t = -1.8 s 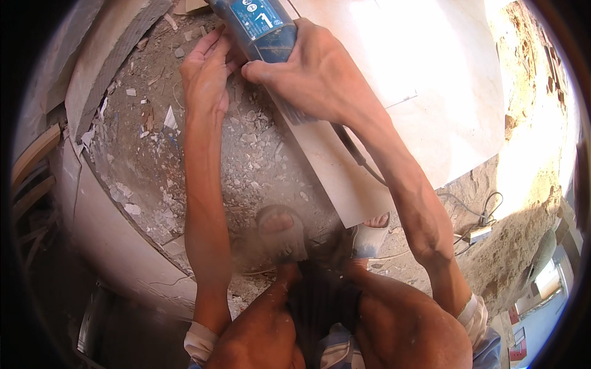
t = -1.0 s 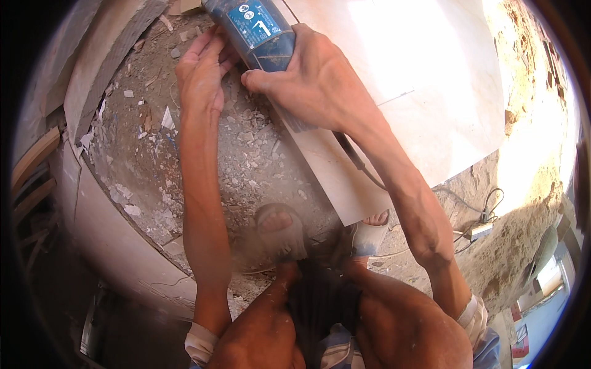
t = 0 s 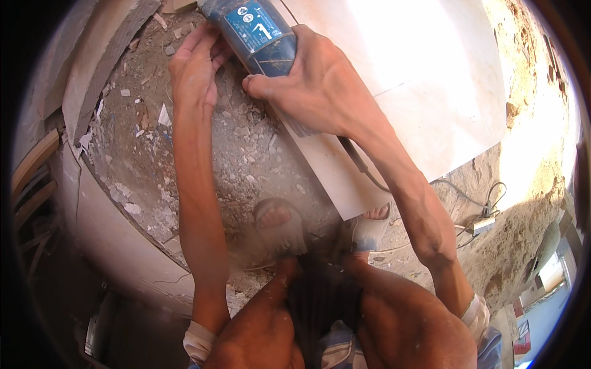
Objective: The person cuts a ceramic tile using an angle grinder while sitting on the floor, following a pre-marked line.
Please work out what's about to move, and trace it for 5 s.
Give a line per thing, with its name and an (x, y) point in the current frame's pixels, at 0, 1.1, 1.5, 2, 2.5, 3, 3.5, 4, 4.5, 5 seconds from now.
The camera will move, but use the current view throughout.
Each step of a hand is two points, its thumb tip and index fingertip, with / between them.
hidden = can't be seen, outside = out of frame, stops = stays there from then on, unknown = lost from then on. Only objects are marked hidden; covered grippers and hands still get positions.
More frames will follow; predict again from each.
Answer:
blue angle grinder: (260, 35) (266, 45) (270, 50) (275, 58) (276, 63) (280, 67) (287, 73) (287, 78) (290, 80) (295, 85)
left hand: (214, 28)/(214, 24) (210, 28)/(212, 24) (210, 29)/(210, 25) (199, 34)/(203, 29) (197, 35)/(200, 27) (198, 30)/(203, 22) (207, 23)/(216, 17) stops
right hand: (260, 83)/(292, 64) (263, 94)/(296, 75) (267, 100)/(301, 80) (275, 109)/(306, 86) (278, 115)/(310, 92) (281, 120)/(312, 92) (285, 127)/(313, 97) (288, 133)/(315, 103) (289, 138)/(311, 98) (293, 139)/(321, 110)

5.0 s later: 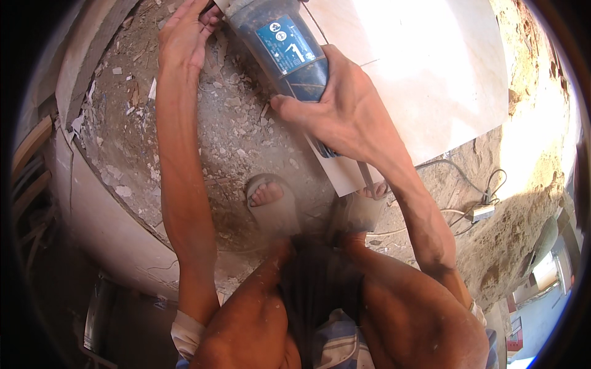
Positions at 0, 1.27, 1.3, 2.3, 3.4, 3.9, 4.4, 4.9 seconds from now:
blue angle grinder: (286, 48) (292, 61) (291, 61) (298, 68) (308, 81) (311, 86) (314, 93) (320, 95)
right hand: (283, 101)/(314, 75) (295, 120)/(320, 80) (294, 120)/(320, 81) (299, 128)/(323, 88) (309, 142)/(331, 106) (311, 146)/(333, 107) (314, 156)/(332, 113) (317, 156)/(338, 116)

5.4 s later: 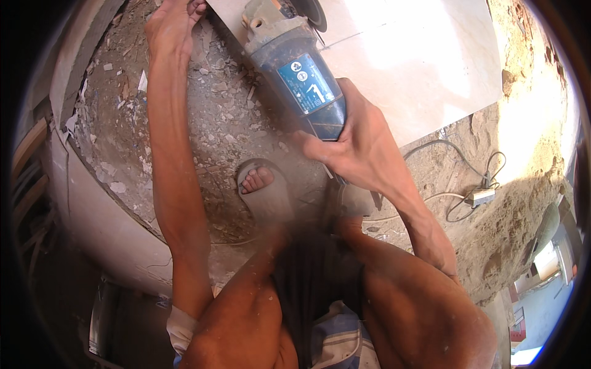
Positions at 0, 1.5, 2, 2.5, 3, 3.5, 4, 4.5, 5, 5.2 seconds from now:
blue angle grinder: (303, 77) (307, 83) (309, 88) (312, 91) (311, 94) (313, 95) stops
right hand: (305, 137)/(325, 100) (304, 143)/(323, 105) (307, 148)/(327, 108) (311, 150)/(329, 110) (311, 154)/(328, 113) (311, 154)/(329, 113) (312, 153)/(333, 113) (313, 153)/(330, 114) (316, 155)/(332, 117) (317, 157)/(332, 119)

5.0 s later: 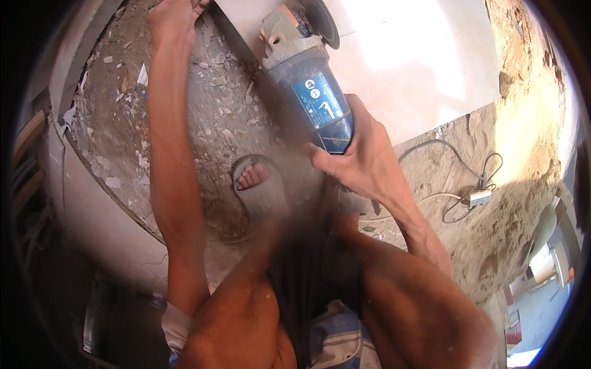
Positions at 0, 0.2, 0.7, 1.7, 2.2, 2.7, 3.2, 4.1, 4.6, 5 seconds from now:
blue angle grinder: (314, 92) (312, 93) (313, 93) (499, 25) (456, 7) (490, 36) (505, 30) (469, 12) outside outside
large cream ceramic tile: (367, 31) (363, 30) (356, 26) (346, 24) (347, 16) (332, 7) outside outside outside outside
left hand: outside outside outside (320, 130)/(315, 130) (304, 128)/(301, 132) (238, 108)/(238, 107) (159, 39)/(163, 40) outside outside (260, 56)/(229, 54)
right hand: (314, 149)/(330, 112) (315, 151)/(330, 114) (316, 151)/(337, 107) (465, 61)/(471, 48) (436, 61)/(438, 40) (466, 84)/(467, 57) (478, 75)/(478, 58) (433, 65)/(446, 35) (393, 44)/(408, 19) (354, 38)/(376, 11)

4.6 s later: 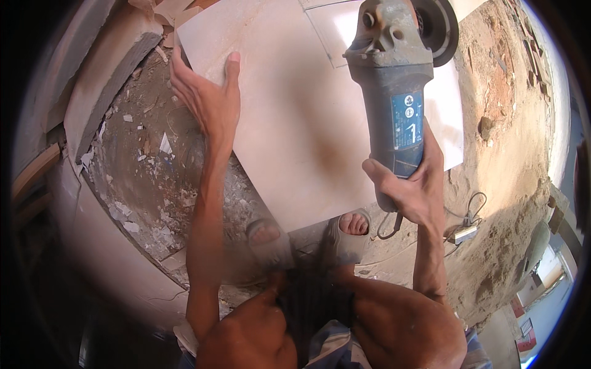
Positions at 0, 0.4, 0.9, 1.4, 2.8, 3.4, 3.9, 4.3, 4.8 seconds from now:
blue angle grinder: (395, 103) (359, 100) (300, 116) (305, 107) (299, 103) (300, 103) (301, 104) stops
large cream ceramic tile: (319, 90) (316, 96) (334, 103) stops
left hand: (234, 58)/(183, 52) (267, 150)/(239, 139) (252, 148)/(204, 135) (311, 112)/(274, 90) (303, 103)/(275, 88) (303, 102)/(275, 88) (303, 104)/(275, 89) (305, 104)/(273, 90) (308, 109)/(274, 93)
right hand: (367, 165)/(384, 123) (339, 163)/(359, 119) (297, 170)/(319, 131) (300, 159)/(320, 124) (296, 153)/(316, 123) (297, 153)/(316, 122) (298, 154)/(318, 126) (298, 155)/(318, 127) (300, 159)/(320, 130)

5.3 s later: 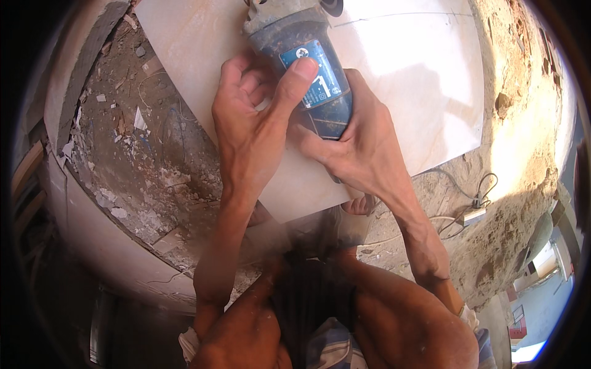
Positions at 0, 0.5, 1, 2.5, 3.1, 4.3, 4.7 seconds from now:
blue angle grinder: (305, 63) (307, 68) (308, 70) (318, 86) (318, 85) (317, 70) (316, 64)
left hand: (313, 63)/(266, 49) (316, 69)/(267, 54) (318, 71)/(269, 57) (327, 91)/(280, 70) (329, 90)/(282, 70) (320, 75)/(277, 54) (320, 71)/(278, 50)
right hand: (303, 131)/(328, 93) (306, 136)/(329, 98) (307, 138)/(330, 100) (315, 155)/(334, 111) (317, 154)/(338, 112) (307, 138)/(332, 94) (306, 135)/(331, 91)

